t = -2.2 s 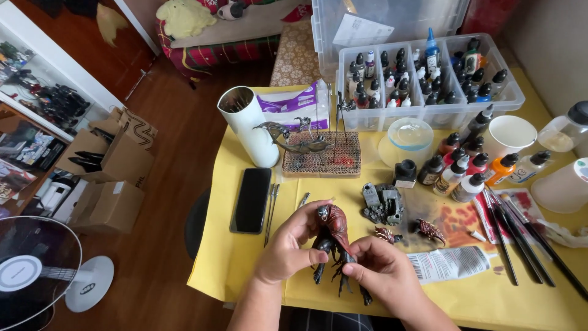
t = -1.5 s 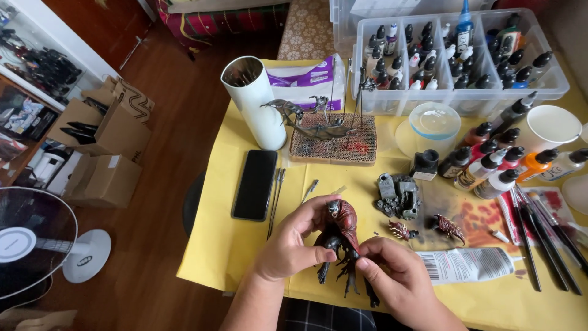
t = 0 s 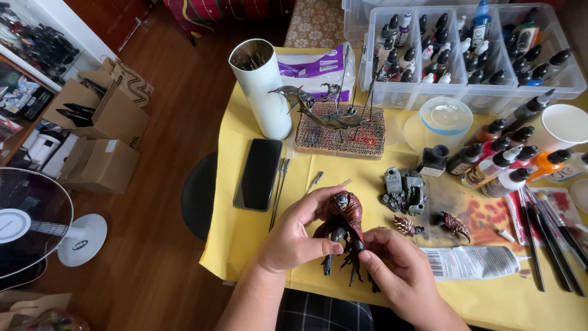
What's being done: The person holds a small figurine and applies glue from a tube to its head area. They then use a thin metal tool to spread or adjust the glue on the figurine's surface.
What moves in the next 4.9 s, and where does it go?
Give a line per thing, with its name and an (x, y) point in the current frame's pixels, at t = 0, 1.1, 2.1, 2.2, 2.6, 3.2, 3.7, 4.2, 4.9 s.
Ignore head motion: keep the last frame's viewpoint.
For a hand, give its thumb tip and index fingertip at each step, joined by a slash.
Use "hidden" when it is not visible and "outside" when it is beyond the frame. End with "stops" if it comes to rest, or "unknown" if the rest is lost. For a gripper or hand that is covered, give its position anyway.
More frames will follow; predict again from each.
red-caped black figurine: (343, 225) (330, 214) (338, 214) (338, 215) (337, 212) (396, 258) (404, 282) stops
silver B-7000 glue tube: (470, 262) (470, 262) (452, 279) (459, 284) outside (567, 298) (575, 321) (549, 303) outside
left hand: (345, 247)/(344, 189) (328, 232)/(323, 180) (340, 235)/(329, 177) (340, 235)/(330, 179) (337, 233)/(329, 176) (399, 291)/(395, 221) (405, 310)/(417, 246) (404, 314)/(417, 248) (403, 314)/(417, 248)
right hand: (362, 254)/(360, 243) (402, 268)/(390, 253) (479, 283)/(471, 256) (497, 275)/(478, 259) outside (553, 300)/(535, 272) (522, 292)/(533, 289) (506, 281)/(520, 279) (506, 325)/(481, 299)

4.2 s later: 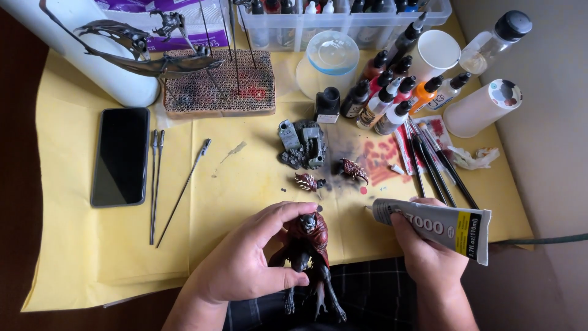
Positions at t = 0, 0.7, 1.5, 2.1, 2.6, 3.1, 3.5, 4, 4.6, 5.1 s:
red-caped black figurine: (307, 248) (305, 250) (307, 249) (306, 246) (230, 207) (241, 204) stops
silver B-7000 glue tube: (432, 226) (412, 280) (464, 268) (545, 252) (487, 237) (456, 228) (471, 251) (492, 249) (500, 252) (490, 245)
left hand: (308, 282)/(313, 209) (307, 282)/(313, 209) (309, 282)/(315, 209) (310, 280)/(315, 207) (233, 227)/(223, 166) (266, 214)/(264, 208) (400, 257)/(403, 239) (366, 234)/(361, 242) (398, 227)/(377, 234) (383, 270)/(380, 256)
right hand: (399, 215)/(410, 210) (398, 262)/(377, 243) (429, 256)/(433, 249) (508, 244)/(524, 240) (455, 235)/(458, 220) (431, 227)/(436, 214) (438, 250)/(437, 233) (461, 243)/(475, 229) (467, 240)/(480, 237) (457, 231)/(468, 236)

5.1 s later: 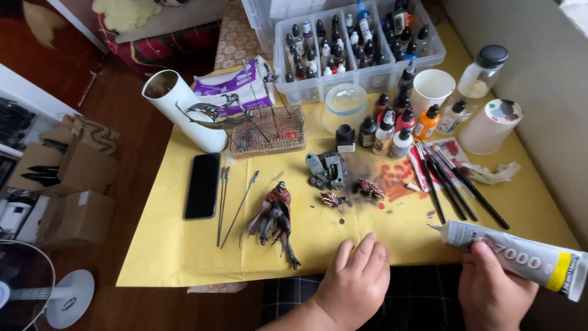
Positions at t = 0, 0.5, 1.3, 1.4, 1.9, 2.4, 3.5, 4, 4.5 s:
silver B-7000 glue tube: (514, 255) (515, 256) (520, 264) (554, 283) outside (544, 263) (531, 295) (523, 265) (497, 256)
crumpled stained white tissue: (492, 173) (492, 173) (492, 173) (492, 173) (467, 191) (434, 216) (436, 274) (410, 243) (421, 267)
left hand: (385, 263)/(386, 255) (398, 287)/(365, 293) (398, 244)/(372, 260) (393, 223)/(420, 199) (509, 167)/(505, 173) (416, 217)/(428, 218) (438, 272)/(415, 279) (415, 248)/(411, 248) (407, 259)/(400, 266)
right hand: (479, 242)/(493, 247) (478, 245)/(493, 247) (488, 254)/(498, 242) (509, 266)/(521, 258) outside (514, 253)/(526, 244) (493, 297)/(490, 280) (499, 262)/(499, 247) (472, 257)/(468, 248)

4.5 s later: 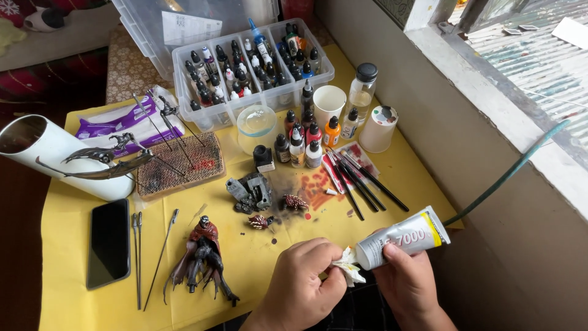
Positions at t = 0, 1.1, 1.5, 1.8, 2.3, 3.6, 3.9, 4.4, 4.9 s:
silver B-7000 glue tube: (402, 239) (442, 241) (446, 245) (445, 245) (431, 234) (387, 211) (388, 212) (390, 214) (406, 216)
crumpled stained white tissue: (348, 267) (334, 204) (320, 186) (310, 172) (308, 182) stops
left hand: (332, 265)/(327, 274) (326, 206)/(326, 212) (299, 179)/(304, 174) (336, 183)/(320, 197) (334, 283)/(341, 294) (337, 327)/(345, 319) (340, 320)/(339, 316) (337, 318)/(345, 314) (329, 201)/(324, 206)
right hand: (385, 245)/(381, 237) (420, 242)/(428, 228) (424, 243)/(427, 229) (421, 242)/(425, 231) (410, 233)/(421, 225) (365, 211)/(375, 210) (368, 212)/(377, 209) (370, 214)/(380, 209) (383, 209)/(398, 200)

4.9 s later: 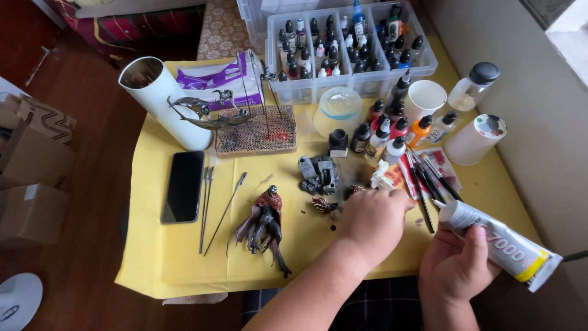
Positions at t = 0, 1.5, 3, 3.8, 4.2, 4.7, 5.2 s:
silver B-7000 glue tube: (501, 242) (501, 255) (483, 237) (474, 239) (477, 238) (459, 231) (459, 230)
left hand: (414, 203)/(404, 207) outside/(364, 288) (405, 308)/(423, 302) (327, 246)/(395, 281) (391, 313)/(400, 300) (200, 261)/(284, 244) (245, 247)/(253, 249)
right hand: (475, 227)/(494, 223) (484, 252)/(490, 244) (454, 228)/(467, 233) (445, 227)/(457, 228) (447, 228)/(463, 231) (447, 225)/(451, 231) (444, 227)/(452, 231)

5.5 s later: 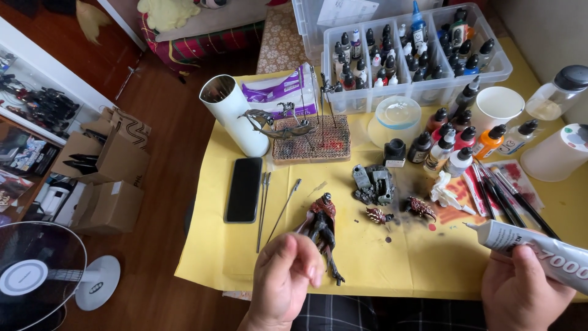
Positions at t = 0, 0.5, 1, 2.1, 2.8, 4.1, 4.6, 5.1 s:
red-caped black figurine: (321, 223) (321, 223) (321, 223) (321, 223) (321, 223) (322, 226) (326, 225) (370, 238)
silver B-7000 glue tube: (541, 253) (540, 254) (520, 240) (536, 253) (536, 253) (544, 260) (545, 259) (526, 291)
left hand: (290, 236)/(308, 272) (284, 234)/(286, 268) (245, 278)/(290, 263) (263, 201)/(271, 211) (246, 197)/(255, 213) (328, 239)/(321, 195) (332, 238)/(329, 193) (378, 267)/(371, 206)
right hand: (520, 248)/(529, 250) (519, 250)/(530, 244) (513, 244)/(525, 250) (522, 252)/(533, 246) (521, 251)/(533, 243) (518, 253)/(529, 244) (519, 252)/(526, 243) (476, 268)/(500, 269)

